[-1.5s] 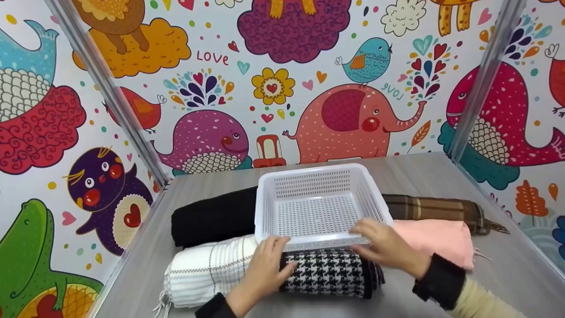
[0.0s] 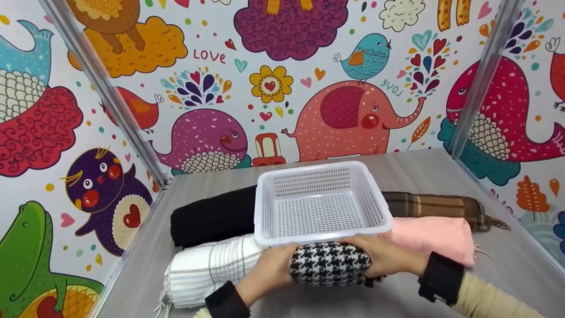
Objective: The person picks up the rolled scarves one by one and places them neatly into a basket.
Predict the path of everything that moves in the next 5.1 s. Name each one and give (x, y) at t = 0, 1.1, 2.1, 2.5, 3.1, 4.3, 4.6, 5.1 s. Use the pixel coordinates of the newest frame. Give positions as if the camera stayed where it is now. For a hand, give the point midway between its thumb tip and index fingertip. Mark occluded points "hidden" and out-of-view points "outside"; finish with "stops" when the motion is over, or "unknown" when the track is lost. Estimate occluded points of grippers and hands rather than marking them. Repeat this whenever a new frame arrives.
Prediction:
black and white houndstooth scarf: (330, 264) (321, 193) (318, 190) (316, 191) (316, 198) stops
pink scarf: (427, 240) (427, 240) (427, 240) (427, 240) (427, 240) (427, 240) (409, 239) (405, 244)
left hand: (302, 267) (292, 198) (291, 194) (293, 194) (297, 203) (311, 261) (303, 268) (303, 266)
right hand: (348, 261) (339, 189) (335, 187) (334, 186) (330, 187) (416, 242) (419, 244) (417, 251)

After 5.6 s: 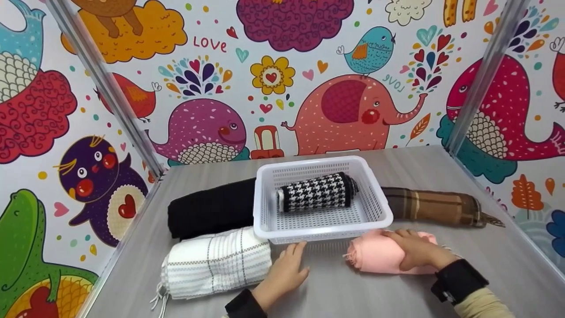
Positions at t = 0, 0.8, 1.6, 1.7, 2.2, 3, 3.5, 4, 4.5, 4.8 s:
pink scarf: (391, 252) (330, 264) (330, 265) (331, 265) (336, 255) (328, 193) (323, 212) stops
left hand: (307, 261) (314, 268) (307, 274) (307, 274) (309, 264) (304, 200) (305, 220) (308, 219) (306, 211) (301, 179)
right hand: (393, 254) (325, 264) (340, 265) (341, 265) (347, 254) (339, 193) (340, 216) (335, 220) (337, 201) (353, 162)

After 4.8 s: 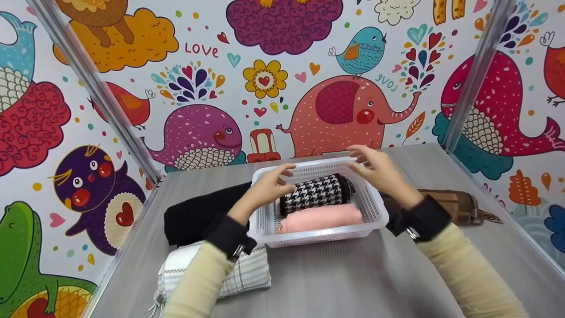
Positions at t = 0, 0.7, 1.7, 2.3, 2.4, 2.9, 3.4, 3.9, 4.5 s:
white striped scarf: (215, 270) (215, 270) (217, 269) (222, 280) (226, 282) (273, 282) (328, 273) (339, 272) (336, 272)
left hand: (295, 182) (228, 256) (212, 269) (215, 280) (219, 282) (268, 282) (320, 271) (330, 268) (302, 273)
right hand: (346, 163) (357, 261) (382, 250) (382, 250) (380, 250) (366, 255) (354, 260) (356, 264) (361, 267)

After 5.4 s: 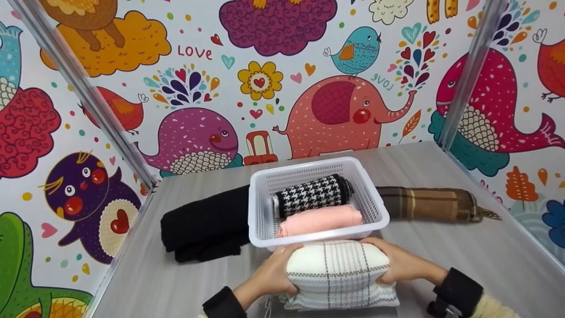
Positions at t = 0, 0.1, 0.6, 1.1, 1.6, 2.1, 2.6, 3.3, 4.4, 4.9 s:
white striped scarf: (338, 274) (338, 271) (337, 230) (321, 190) (315, 186) stops
brown plaid scarf: (426, 204) (426, 204) (426, 204) (426, 204) (426, 204) (426, 204) (426, 204) (426, 204) (427, 209) (420, 234)
left hand: (299, 273) (298, 273) (288, 232) (282, 193) (286, 190) (302, 192) (303, 196) (299, 192) (320, 267) (313, 272)
right hand: (367, 266) (367, 264) (361, 220) (345, 181) (338, 176) (326, 182) (328, 188) (362, 173) (404, 220) (403, 248)

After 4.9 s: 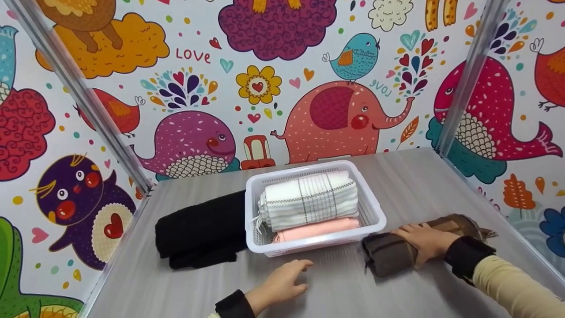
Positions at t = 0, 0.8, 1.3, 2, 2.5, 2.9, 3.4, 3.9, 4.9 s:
brown plaid scarf: (419, 245) (351, 267) (332, 276) (338, 275) (332, 273) (324, 226) (317, 218) stops
left hand: (310, 279) (314, 278) (302, 286) (299, 284) (287, 275) (279, 231) (280, 227) (292, 226) (235, 203)
right hand: (401, 256) (316, 282) (332, 278) (369, 269) (366, 265) (359, 223) (350, 213) (340, 217) (372, 198)

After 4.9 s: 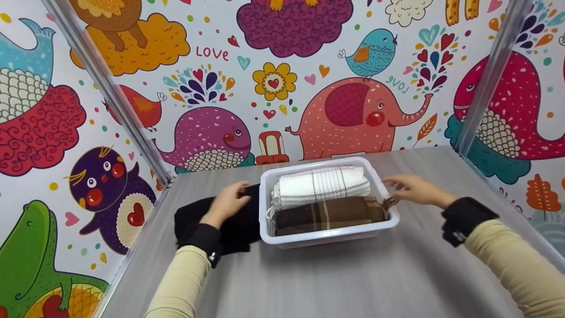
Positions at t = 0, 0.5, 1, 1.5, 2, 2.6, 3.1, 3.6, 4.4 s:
black scarf: (219, 221) (219, 219) (221, 221) (223, 240) (224, 268) (262, 281) (319, 275) (340, 272) (337, 273)
left hand: (250, 196) (222, 209) (229, 220) (223, 237) (220, 262) (266, 279) (320, 268) (341, 263) (310, 274)
right hand: (385, 194) (433, 207) (436, 212) (437, 215) (430, 220) (427, 225) unknown

